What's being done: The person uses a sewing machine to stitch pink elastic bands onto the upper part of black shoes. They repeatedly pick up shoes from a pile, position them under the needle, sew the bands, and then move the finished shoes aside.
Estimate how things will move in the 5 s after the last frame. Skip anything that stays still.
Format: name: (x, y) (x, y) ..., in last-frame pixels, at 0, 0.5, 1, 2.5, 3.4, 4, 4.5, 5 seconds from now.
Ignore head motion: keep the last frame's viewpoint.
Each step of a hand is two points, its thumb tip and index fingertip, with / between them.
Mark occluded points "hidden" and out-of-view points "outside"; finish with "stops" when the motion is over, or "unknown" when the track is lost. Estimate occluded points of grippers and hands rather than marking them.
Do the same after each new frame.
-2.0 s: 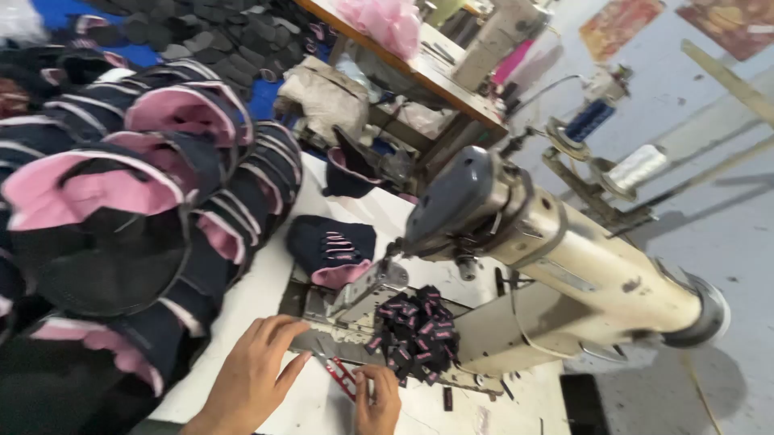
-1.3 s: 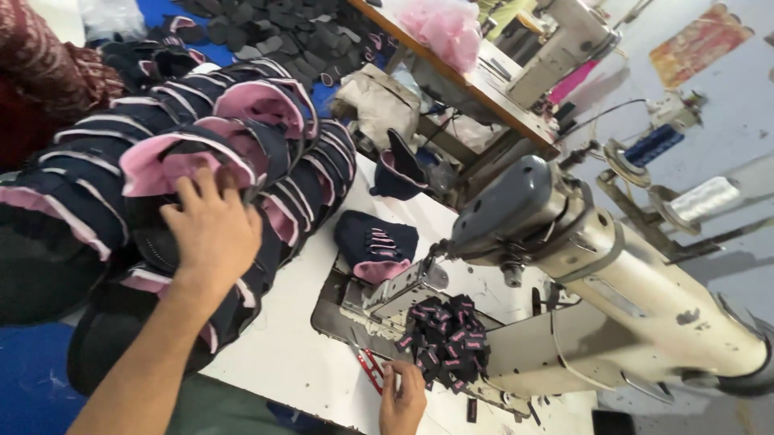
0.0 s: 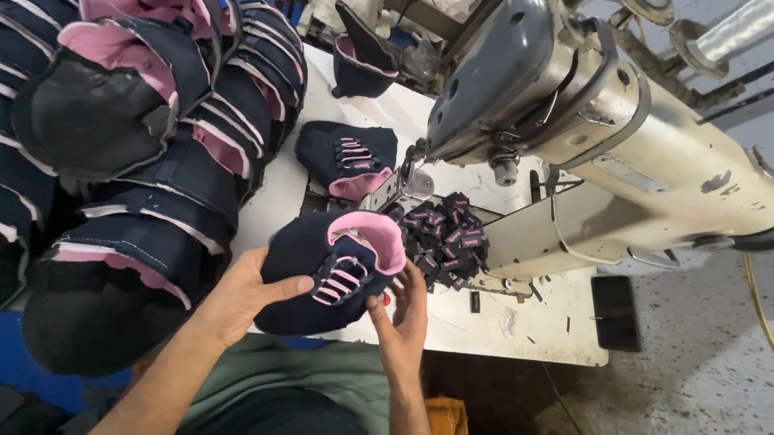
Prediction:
navy shoe upper with pink laces: (329, 273) (299, 318) (298, 300) (111, 142) stops
navy shoe upper with pink laces: (346, 158) (346, 158) (346, 158) (320, 165) (405, 269) (412, 239) (407, 223) (415, 224)
left hand: (309, 288)/(317, 259) (293, 307)/(308, 281) (309, 294)/(271, 265) (292, 202)/(286, 171) (399, 218)/(389, 220) (397, 192)/(387, 196) (388, 184)/(382, 193) (389, 186)/(382, 190)
right hand: (370, 298)/(405, 259) (327, 321)/(340, 294) (312, 307)/(335, 300) (334, 222)/(341, 212) (436, 217)/(447, 195) (409, 204)/(462, 171) (418, 190)/(433, 173) (420, 190)/(431, 172)

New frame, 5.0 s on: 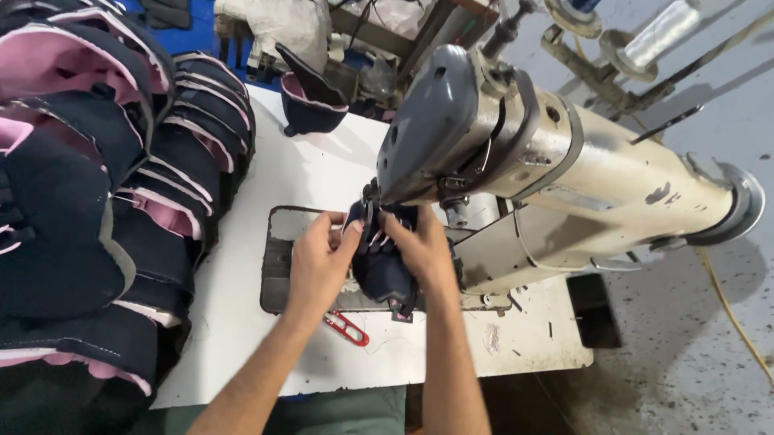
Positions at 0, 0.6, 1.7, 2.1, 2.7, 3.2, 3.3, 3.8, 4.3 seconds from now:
navy shoe upper with pink laces: (385, 256) (385, 256) (383, 255) (385, 251) (382, 242) (376, 236) (376, 236) (380, 234) (379, 227)
left hand: (354, 219)/(347, 224) (358, 241)/(347, 241) (353, 200)/(349, 216) (355, 224)/(352, 222) (360, 226)/(348, 214) (362, 228)/(351, 213) (362, 227)/(349, 213) (355, 233)/(350, 229) (351, 228)/(352, 220)
right hand: (387, 217)/(396, 196) (379, 225)/(382, 200) (380, 221)/(379, 199) (383, 217)/(383, 192) (380, 209)/(380, 193) (384, 242)/(376, 222) (384, 247)/(378, 223) (380, 286)/(369, 241) (377, 274)/(370, 227)

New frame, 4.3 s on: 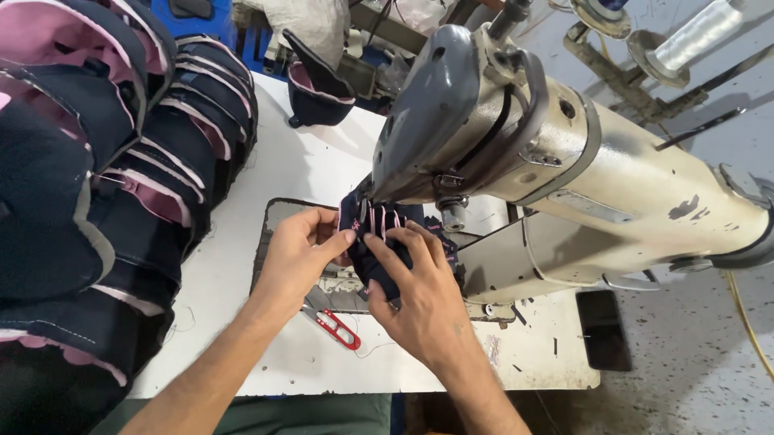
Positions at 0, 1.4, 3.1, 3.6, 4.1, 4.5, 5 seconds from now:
navy shoe upper with pink laces: (381, 236) (377, 225) (394, 223) (363, 186) (343, 159) (374, 159) (241, 262)
sewing machine handwheel: (755, 232) (755, 232) hidden outside (765, 219) outside (773, 236)
left hand: (350, 234)/(352, 227) (342, 208)/(344, 208) (370, 144)/(371, 134) (354, 169)/(340, 157) (322, 144)/(296, 136) (360, 129)/(338, 112) (260, 306)/(233, 323)
right hand: (374, 286)/(369, 236) (381, 267)/(366, 230) unknown

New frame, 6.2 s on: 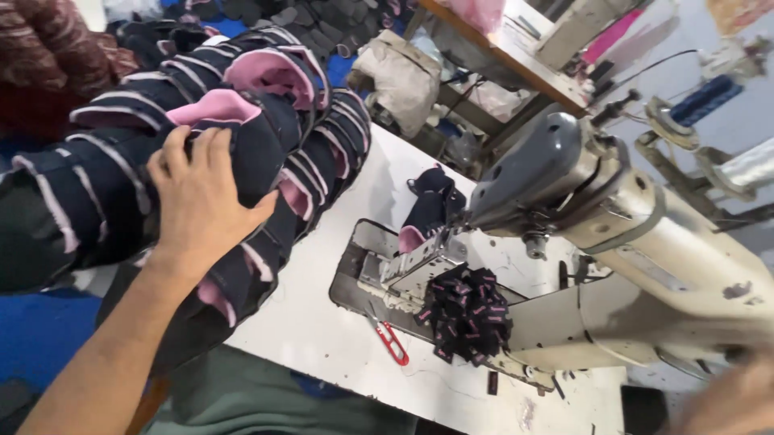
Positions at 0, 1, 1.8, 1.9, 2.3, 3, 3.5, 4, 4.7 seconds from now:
navy shoe upper with pink laces: (230, 147) (357, 302) (352, 297) (356, 288) (409, 267) (411, 254) (393, 240) stops
left hand: (273, 193)/(220, 127) (361, 339)/(363, 294) (370, 270)/(351, 269) (376, 258)/(345, 261) (431, 228)/(412, 223) (420, 219)/(407, 195) (351, 321)/(344, 297) (355, 323)/(350, 298) (387, 344)/(391, 335)
right hand: (717, 364)/(732, 349) (366, 332)/(384, 314) (355, 332)/(362, 309) (359, 318)/(366, 291) (411, 289)/(415, 269) (417, 312)/(426, 294) (461, 280)/(465, 275) (451, 287)/(454, 279) (402, 353)/(400, 346)

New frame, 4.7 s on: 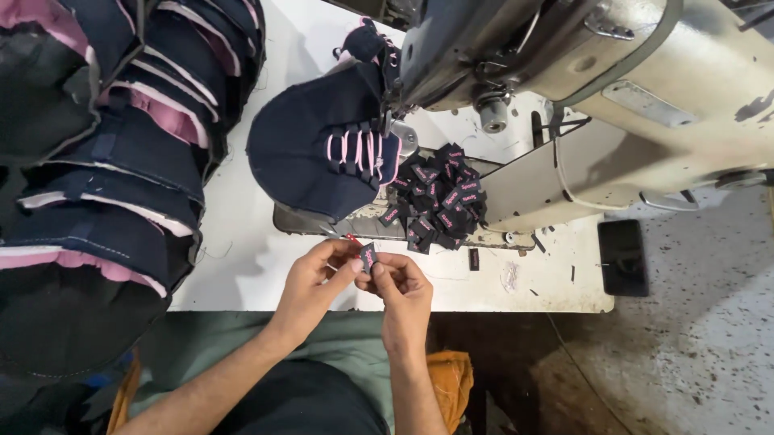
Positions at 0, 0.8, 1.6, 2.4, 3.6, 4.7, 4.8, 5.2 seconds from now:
navy shoe upper with pink laces: (322, 145) (322, 145) (321, 138) (320, 131) (316, 130) (324, 150) stops
red thread snips: (348, 238) (348, 238) (348, 238) (395, 242) (399, 189) (404, 278) (388, 274) (388, 274)
small black and pink label: (368, 256) (334, 290) hidden hidden hidden hidden hidden hidden
left hand: (357, 264)/(360, 252) (330, 283)/(326, 277) (381, 181)/(401, 154) (380, 148)/(376, 148) (378, 148)/(374, 150) (303, 322)/(295, 320) (294, 309)/(298, 306) (358, 167)/(376, 160)
right hand: (378, 265)/(375, 257) (384, 260)/(380, 251) (415, 179)/(413, 185) (402, 248)/(396, 243) (392, 190)/(408, 187) (400, 263)/(409, 255) (403, 250)/(413, 233) (389, 191)/(388, 167)

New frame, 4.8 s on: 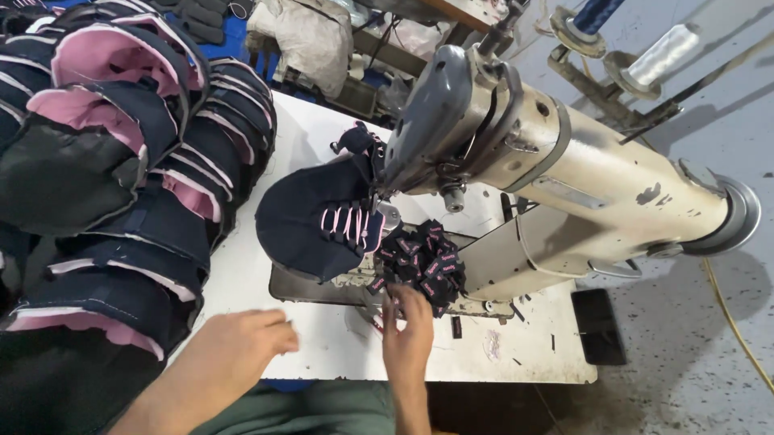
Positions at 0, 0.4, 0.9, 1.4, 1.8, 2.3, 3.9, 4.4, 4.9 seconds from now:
navy shoe upper with pink laces: (317, 220) (322, 219) (341, 213) (360, 213) (369, 213) (379, 211) (403, 201) hidden hidden
left hand: (287, 353)/(290, 351) (345, 230)/(358, 225) (352, 235)/(366, 228) (365, 240)/(378, 234) (367, 247)/(378, 242) (304, 265)/(320, 250) (328, 337)/(319, 345) stops
right hand: (382, 303)/(390, 289) (369, 251)/(369, 232) (377, 234)/(379, 223) (400, 236)/(401, 220) (410, 232)/(409, 218) (405, 235)/(403, 218) (434, 217)/(428, 215) unknown

